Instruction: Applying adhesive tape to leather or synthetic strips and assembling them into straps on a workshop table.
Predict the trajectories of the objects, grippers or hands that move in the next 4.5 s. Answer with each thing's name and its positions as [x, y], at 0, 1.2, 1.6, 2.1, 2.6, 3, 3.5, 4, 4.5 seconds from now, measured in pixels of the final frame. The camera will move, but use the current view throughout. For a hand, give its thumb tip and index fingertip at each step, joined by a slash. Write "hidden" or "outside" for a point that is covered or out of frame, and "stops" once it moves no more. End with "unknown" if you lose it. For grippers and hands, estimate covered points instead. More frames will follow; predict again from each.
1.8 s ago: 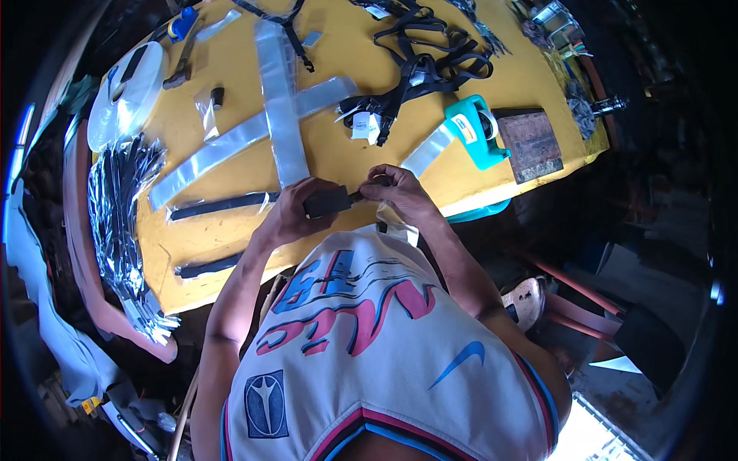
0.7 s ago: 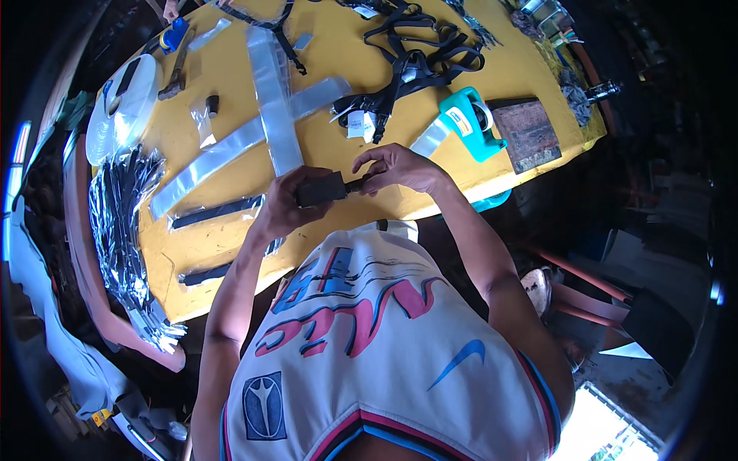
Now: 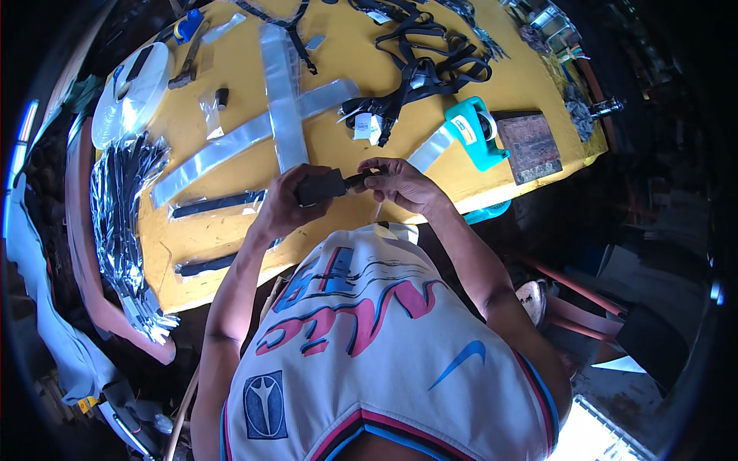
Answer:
black Y-shaped strap with clear plastic sleeves and grey tag: [317, 188] [317, 201] [312, 197] [313, 193] [309, 194] stops
left hand: [329, 203]/[327, 174] [327, 217]/[325, 186] [322, 212]/[319, 180] [324, 208]/[320, 175] [322, 205]/[316, 174] [327, 205]/[320, 175] [309, 198]/[305, 176] [307, 197]/[304, 180] [310, 196]/[312, 181]
right hand: [369, 181]/[361, 171] [375, 186]/[363, 166] [363, 188]/[355, 168] [369, 180]/[355, 166] [359, 172]/[355, 164] [358, 170]/[357, 162] [358, 171]/[357, 165] [354, 171]/[354, 168] [346, 179]/[353, 168]

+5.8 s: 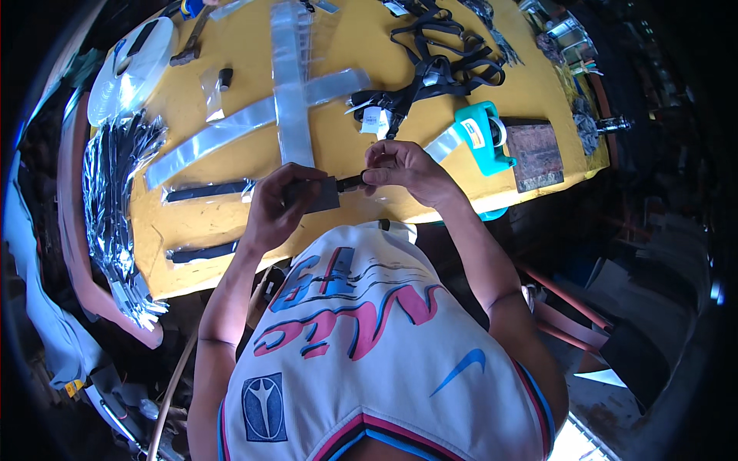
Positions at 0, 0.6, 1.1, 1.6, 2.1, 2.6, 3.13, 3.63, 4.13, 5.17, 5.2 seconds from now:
black Y-shaped strap with clear plastic sleeves and grey tag: [314, 195] [310, 196] [310, 201] [313, 201] [315, 201] [315, 203] [315, 205] [317, 206] [327, 207] [337, 196] [336, 195]
left hand: [315, 188]/[321, 180] [310, 189]/[313, 179] [305, 196]/[311, 188] [308, 194]/[316, 183] [305, 199]/[322, 182] [305, 197]/[319, 185] [305, 198]/[315, 189] [309, 199]/[316, 190] [320, 195]/[320, 179] [338, 199]/[338, 193] [338, 200]/[339, 193]
right hand: [368, 179]/[368, 167] [358, 181]/[355, 169] [354, 178]/[352, 178] [354, 184]/[349, 173] [352, 200]/[345, 178] [351, 203]/[345, 183] [356, 206]/[339, 185] [353, 212]/[330, 192] [340, 203]/[326, 182] [352, 198]/[344, 175] [352, 199]/[343, 176]

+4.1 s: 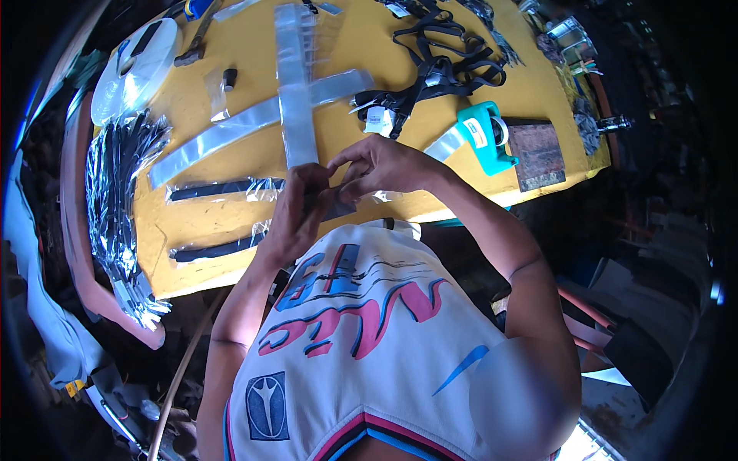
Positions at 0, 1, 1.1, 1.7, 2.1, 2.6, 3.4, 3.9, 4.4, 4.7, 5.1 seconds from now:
left hand: [324, 193]/[325, 177] [342, 199]/[342, 193] [342, 199]/[342, 193] [315, 197]/[316, 193] [314, 195]/[315, 190] [310, 195]/[312, 197] [311, 195]/[312, 192] stops
right hand: [344, 200]/[331, 180] [356, 197]/[348, 174] [355, 198]/[347, 176] [361, 194]/[356, 174] [358, 199]/[350, 180] [344, 199]/[336, 181] [354, 199]/[344, 184] [347, 195]/[341, 181] [340, 197]/[332, 182] [338, 198]/[330, 183] [334, 200]/[327, 185]

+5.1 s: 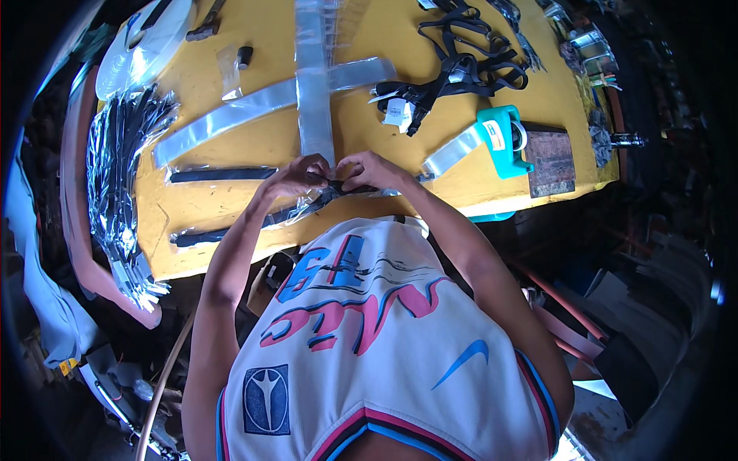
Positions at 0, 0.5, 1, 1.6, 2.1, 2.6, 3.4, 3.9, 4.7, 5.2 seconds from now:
black Y-shaped strap with clear plastic sleeves and grey tag: [333, 187] [330, 185] [338, 184] [324, 181] [316, 184] [316, 183] [313, 183] [335, 186] stops
left hand: [326, 186]/[328, 174] [322, 196]/[325, 180] [324, 210]/[336, 191] [320, 207]/[327, 192] [314, 210]/[319, 193] [311, 209]/[317, 193] [312, 210]/[320, 197] [325, 209]/[333, 192] [327, 211]/[329, 188] [327, 214]/[336, 193]
right hand: [347, 189]/[340, 172] [342, 186]/[338, 172] [367, 174]/[369, 162] [535, 159]/[537, 159] [518, 158]/[518, 151] [519, 165]/[519, 159] [501, 189]/[503, 184] [354, 173]/[352, 175] [340, 180]/[344, 185] [336, 176]/[335, 173]

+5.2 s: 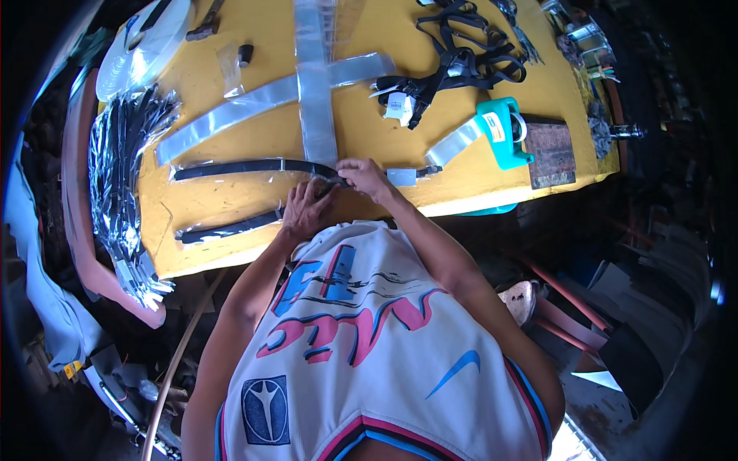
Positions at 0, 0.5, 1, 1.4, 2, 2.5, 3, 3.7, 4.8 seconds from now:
left hand: [330, 209]/[339, 187] [330, 208]/[337, 185] [338, 203]/[332, 169] [312, 205]/[311, 161] [303, 202]/[304, 169] [292, 193]/[295, 200] [329, 204]/[343, 184] [320, 205]/[339, 188] [321, 200]/[337, 187]
right hand: [338, 170]/[336, 168] [341, 158]/[344, 131] [396, 190]/[398, 166] [391, 189]/[391, 172] [398, 175]/[389, 161] [396, 170]/[389, 167] [402, 167]/[407, 153] [538, 147]/[540, 144] [523, 159]/[527, 147]

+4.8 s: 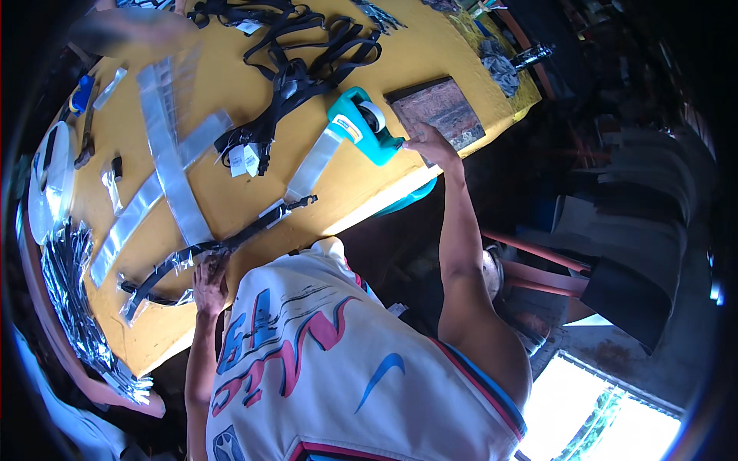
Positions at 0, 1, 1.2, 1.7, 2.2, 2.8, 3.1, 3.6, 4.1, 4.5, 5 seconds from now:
left hand: [221, 272]/[227, 255] [222, 272]/[227, 256] [221, 277]/[228, 256] [229, 273]/[233, 251] [233, 275]/[233, 251] [228, 267]/[226, 251] [229, 268]/[226, 251] [230, 273]/[235, 250] [233, 274]/[233, 250] [240, 271]/[232, 246] [253, 249]/[226, 230]
right hand: [403, 142]/[406, 127] [393, 175]/[397, 169] [332, 189]/[330, 187] [242, 228]/[240, 218] [233, 232]/[232, 227] [231, 233]/[235, 240] [230, 236]/[233, 241] [228, 235]/[231, 241] [234, 242]/[218, 213] [232, 213]/[231, 187] [273, 225]/[266, 213]

